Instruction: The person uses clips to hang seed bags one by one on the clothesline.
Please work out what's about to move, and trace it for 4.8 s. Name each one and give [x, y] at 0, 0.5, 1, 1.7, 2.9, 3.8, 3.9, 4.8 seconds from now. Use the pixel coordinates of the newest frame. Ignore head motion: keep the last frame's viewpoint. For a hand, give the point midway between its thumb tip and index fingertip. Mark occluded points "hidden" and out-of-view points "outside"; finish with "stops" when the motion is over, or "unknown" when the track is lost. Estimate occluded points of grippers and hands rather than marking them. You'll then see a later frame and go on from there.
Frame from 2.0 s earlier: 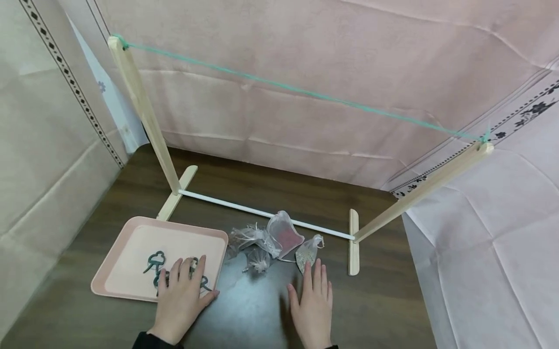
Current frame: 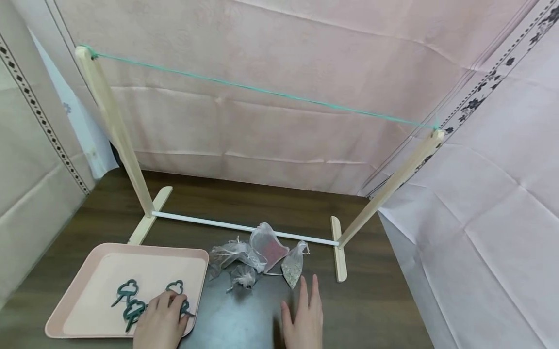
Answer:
dark green plastic clip: [185, 308] [179, 308] [196, 288] [240, 291] [251, 298] [253, 296] stops
left hand: [186, 310] [181, 305] [196, 285] [240, 289] [250, 297] stops
right hand: [291, 289] [288, 281] [280, 278] [264, 282] [247, 308] [256, 303] [258, 303] [265, 305]

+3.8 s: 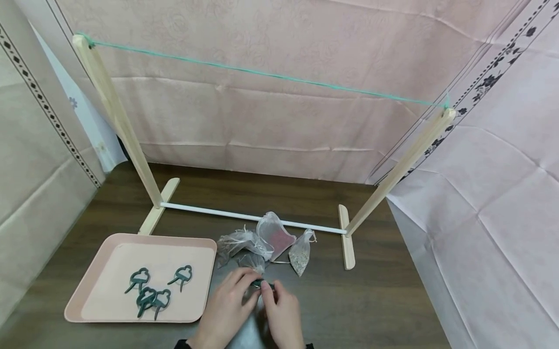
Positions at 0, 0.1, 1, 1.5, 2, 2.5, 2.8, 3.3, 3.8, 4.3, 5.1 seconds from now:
dark green plastic clip: [259, 284] [259, 283] [261, 283] [264, 286] [263, 286] [262, 288] [262, 288] [260, 287] [260, 287] [263, 288] [273, 286]
right hand: [263, 291] [265, 291] [272, 292] [276, 292] [274, 293] [274, 294] [273, 292] [269, 292] [269, 291] [272, 292] [283, 295]

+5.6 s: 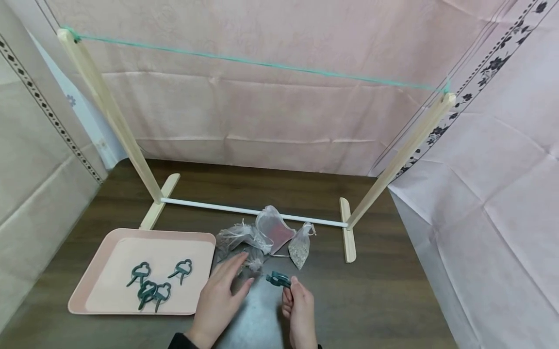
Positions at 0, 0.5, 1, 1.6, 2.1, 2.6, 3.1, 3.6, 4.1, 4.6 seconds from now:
dark green plastic clip: [279, 280] [286, 280] [287, 279] [296, 276] [302, 259] [309, 232] [314, 203] [311, 167] [302, 121] [289, 92]
mesh bag of dark seeds: [252, 259] [252, 259] [255, 261] [255, 260] [254, 262] [249, 251] [248, 221] [250, 178] [252, 144] [255, 129]
left hand: [249, 267] [254, 266] [258, 265] [256, 260] [250, 252] [250, 238] [252, 203] [253, 152] [254, 106] [256, 90]
right hand: [289, 287] [295, 288] [295, 288] [303, 286] [309, 271] [315, 242] [320, 212] [321, 178] [316, 128] [301, 102]

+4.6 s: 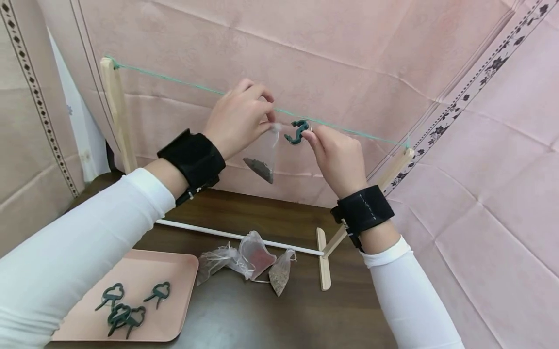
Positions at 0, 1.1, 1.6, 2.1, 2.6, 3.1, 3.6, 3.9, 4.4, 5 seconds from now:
dark green plastic clip: [299, 132] [281, 106] [276, 109] [273, 114] [269, 124] [268, 130] [268, 131] [271, 132] [273, 137] [273, 138]
mesh bag of dark seeds: [263, 157] [259, 144] [258, 144] [251, 149] [250, 159] [252, 164] [249, 162] [252, 161] [256, 171] [260, 175]
left hand: [271, 127] [275, 111] [271, 114] [267, 117] [261, 128] [260, 132] [259, 133] [262, 132] [265, 135] [267, 140]
right hand: [308, 140] [292, 110] [286, 111] [283, 116] [278, 126] [277, 132] [276, 137] [278, 141] [280, 144] [283, 145]

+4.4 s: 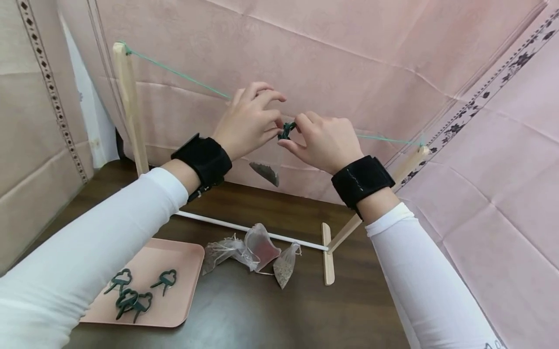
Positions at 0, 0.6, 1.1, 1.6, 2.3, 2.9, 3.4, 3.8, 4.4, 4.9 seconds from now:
left hand: [278, 129] [279, 134] [274, 135] [263, 137] [233, 153] [193, 168] [188, 193] [189, 209] [195, 242] [189, 249]
right hand: [293, 139] [296, 139] [309, 146] [307, 158] [302, 177] [301, 196] [299, 205] [297, 222] [296, 257] [296, 270]

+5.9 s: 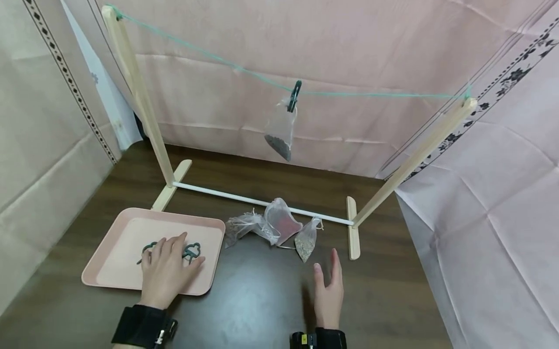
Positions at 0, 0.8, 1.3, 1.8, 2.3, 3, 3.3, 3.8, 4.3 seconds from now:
dark green plastic clip: [190, 252] [190, 252] [192, 254] [197, 246] [221, 238] [260, 240] [275, 241] [280, 244] [277, 245]
left hand: [191, 247] [184, 257] [181, 258] [186, 249] [213, 244] [255, 248] [269, 248] [277, 252] [274, 252]

